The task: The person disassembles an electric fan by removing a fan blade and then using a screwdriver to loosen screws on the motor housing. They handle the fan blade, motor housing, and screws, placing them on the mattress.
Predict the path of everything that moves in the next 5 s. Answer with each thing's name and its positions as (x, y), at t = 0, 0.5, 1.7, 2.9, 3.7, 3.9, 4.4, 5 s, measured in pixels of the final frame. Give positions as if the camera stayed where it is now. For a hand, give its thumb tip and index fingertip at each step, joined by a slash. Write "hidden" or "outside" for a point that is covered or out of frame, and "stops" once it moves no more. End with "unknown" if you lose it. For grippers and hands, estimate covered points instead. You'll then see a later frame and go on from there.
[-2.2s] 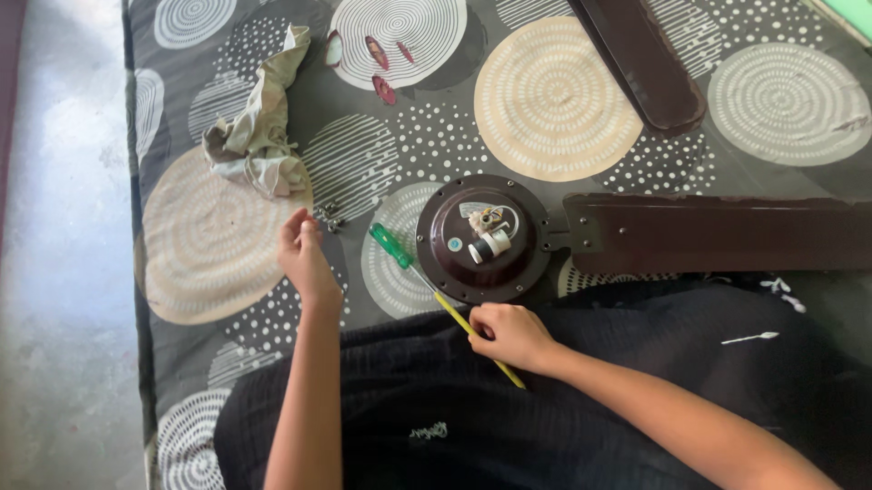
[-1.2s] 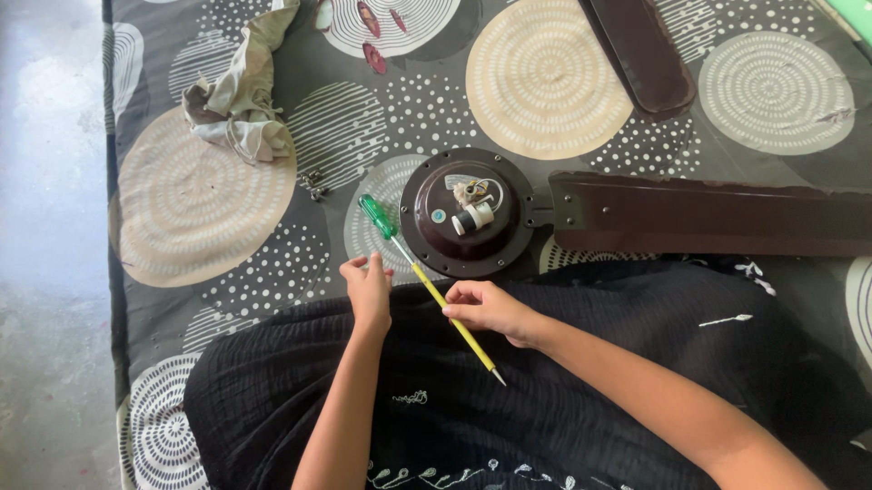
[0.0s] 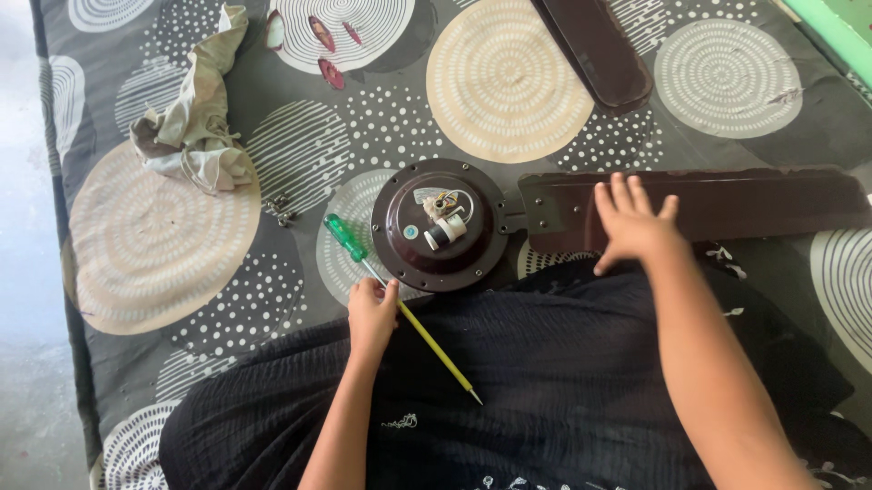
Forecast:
dark brown fan blade: (692, 207) (676, 169) (474, 110) (655, 22) (632, 72) (637, 65) (630, 17) outside
green-handled screwdriver with yellow shaft: (399, 304) (373, 230) stops
left hand: (394, 282)/(382, 289) (387, 272)/(345, 247) (469, 123)/(454, 122) (454, 143)/(439, 137) (440, 172)/(450, 174) (452, 182)/(455, 179) (450, 180)/(451, 177) (446, 187)/(449, 183)
right hand: (601, 270)/(605, 184) (576, 174)/(572, 160) (681, 130)/(706, 104) (686, 134)/(702, 99) (645, 168)/(657, 138) (649, 159)/(666, 124) (662, 97)/(674, 69) (628, 40)/(637, 14)

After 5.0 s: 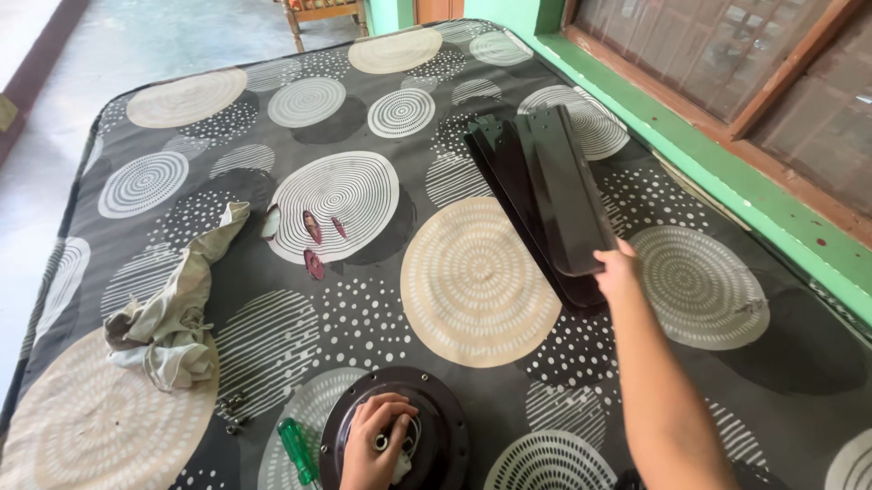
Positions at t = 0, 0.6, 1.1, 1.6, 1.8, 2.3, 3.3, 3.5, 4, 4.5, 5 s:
dark brown fan blade: (565, 188) (568, 199) (551, 197) (552, 198) (553, 206) (539, 243) stops
green-handled screwdriver with yellow shaft: (304, 461) (304, 461) (304, 461) (304, 461) (304, 461) (304, 461) outside outside outside outside outside
left hand: (405, 419)/(410, 414) (405, 417)/(409, 413) (404, 413)/(408, 410) (403, 415)/(408, 413) (405, 414)/(410, 412) (427, 414)/(424, 406) outside outside outside outside outside
right hand: (596, 250)/(602, 228) (620, 259)/(616, 240) (617, 260)/(616, 239) (622, 268)/(617, 249) (621, 268)/(619, 252) (569, 307)/(568, 299) outside outside outside outside outside

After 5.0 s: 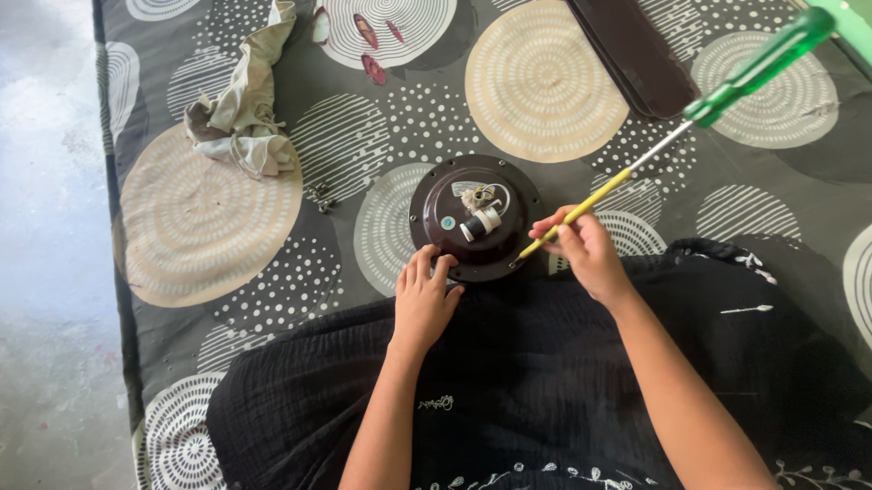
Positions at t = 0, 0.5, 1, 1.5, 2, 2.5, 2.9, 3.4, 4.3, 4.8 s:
green-handled screwdriver with yellow shaft: (647, 155) (645, 155) (611, 174) (593, 178) (617, 217) (616, 239) (622, 246) (630, 234) (482, 284) (615, 139)
left hand: (460, 291)/(453, 260) (461, 291)/(453, 261) (467, 270)/(460, 255) (569, 202)/(582, 175) (573, 225)/(570, 211) (553, 250)/(546, 231) (498, 289)/(500, 261) (510, 291)/(508, 267) (408, 234)/(391, 230) (470, 249)/(458, 221)
right hand: (561, 225)/(550, 219) (554, 233)/(542, 226) (538, 241)/(528, 237) (534, 250)/(526, 233) (656, 184)/(620, 147) (729, 99)/(666, 156) (777, 165)/(716, 171) (755, 182)/(715, 181) (526, 329)/(527, 312) (588, 193)/(582, 224)

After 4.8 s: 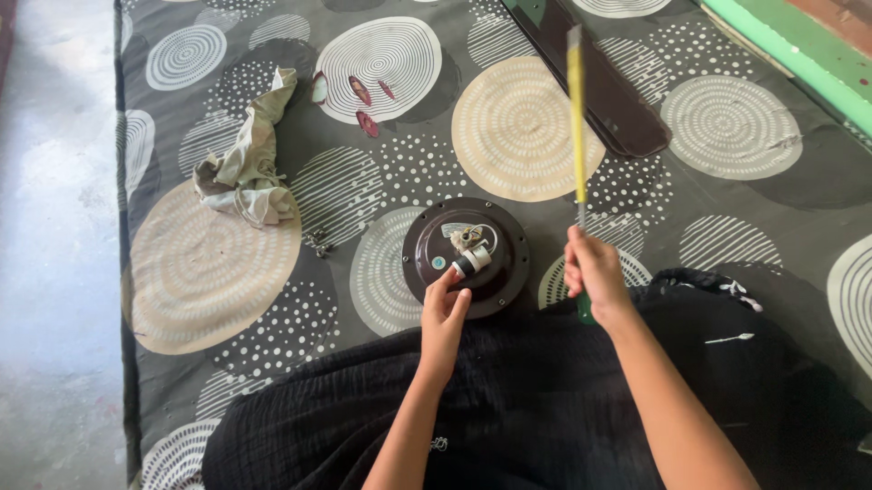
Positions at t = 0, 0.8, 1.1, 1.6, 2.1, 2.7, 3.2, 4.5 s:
green-handled screwdriver with yellow shaft: (580, 184) (510, 273) (490, 285) (461, 329) (484, 274) (473, 307) (460, 336) (490, 260)
left hand: (464, 288)/(452, 263) (244, 338)/(235, 325) (267, 326)/(260, 314) (284, 315)/(279, 302) (293, 313)/(286, 301) (297, 312)/(292, 298) (302, 311)/(297, 299) (451, 277)/(440, 272)
right hand: (571, 231)/(569, 259) (531, 310)/(544, 322) (511, 317)/(529, 335) (502, 333)/(519, 340) (506, 310)/(524, 330) (498, 320)/(523, 321) (499, 326)/(524, 318) (524, 256)/(542, 240)

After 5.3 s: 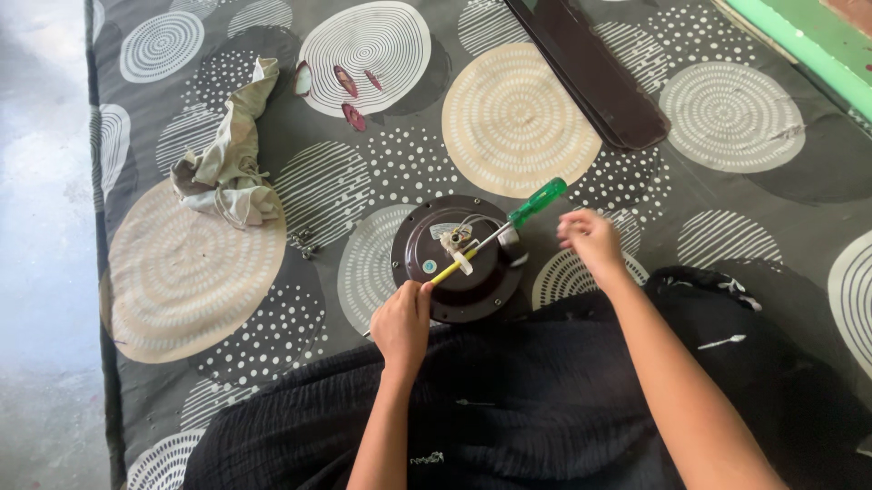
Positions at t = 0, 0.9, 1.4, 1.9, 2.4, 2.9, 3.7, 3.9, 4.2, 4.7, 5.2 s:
green-handled screwdriver with yellow shaft: (470, 253) (470, 255) (460, 256) (505, 310) (483, 271) (466, 262) (484, 256) (481, 253) (493, 243) (526, 234) (545, 224)
black and white cylindrical capacitor: (512, 245) (519, 189) (516, 197) (497, 203) (506, 216) (507, 231) (499, 227) (488, 234) (516, 263) stops
left hand: (428, 283)/(419, 299) (429, 287)/(421, 302) (425, 288)/(414, 310) (464, 313)/(436, 323) (444, 292)/(420, 315) (434, 289)/(419, 296) (442, 286)/(418, 304) (432, 292)/(427, 300) (437, 289)/(435, 281) (467, 289)/(460, 257) (518, 292)/(502, 281)
right hand: (554, 227)/(556, 218) (528, 187)/(516, 179) (540, 190)/(519, 188) (504, 224)/(490, 200) (506, 238)/(499, 204) (507, 254)/(499, 210) (495, 244)/(475, 214) (501, 256)/(473, 219) (551, 241)/(525, 205) (531, 221)/(535, 225) (550, 214)/(551, 216)

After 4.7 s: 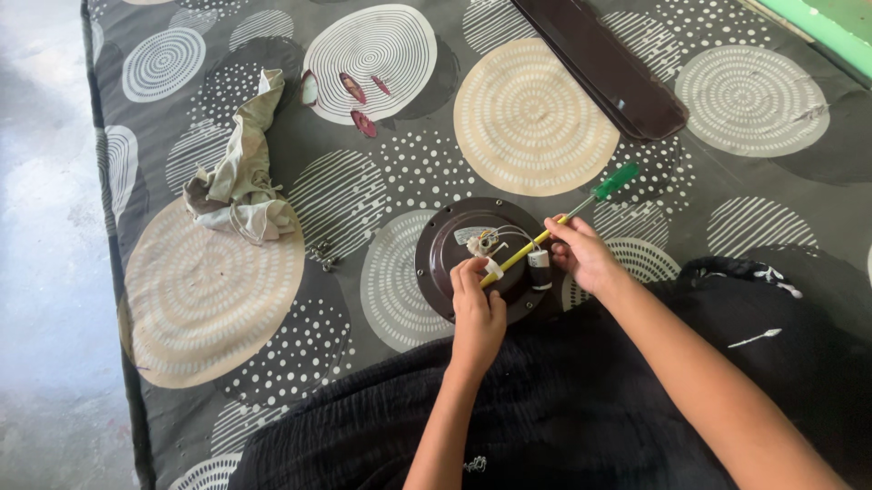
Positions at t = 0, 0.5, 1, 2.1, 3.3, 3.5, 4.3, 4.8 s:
green-handled screwdriver with yellow shaft: (548, 234) (564, 223) (566, 221) (572, 224) (567, 229) (565, 226) (561, 232) (571, 223)
black and white cylindrical capacitor: (540, 268) (540, 268) (555, 251) (513, 242) (520, 247) (524, 254) hidden hidden
left hand: (492, 293)/(483, 261) (544, 294)/(526, 283) (571, 257)/(545, 271) (507, 269)/(528, 232) (532, 261)/(533, 245) (526, 270)/(529, 253) (505, 268)/(487, 275) (501, 276)/(493, 279)
right hand: (550, 220)/(553, 223) (569, 211)/(570, 214) (568, 213)/(569, 213) (573, 218)/(572, 221) (568, 223)/(568, 225) (564, 221)/(564, 223) (534, 284)/(517, 248) (519, 276)/(513, 247)

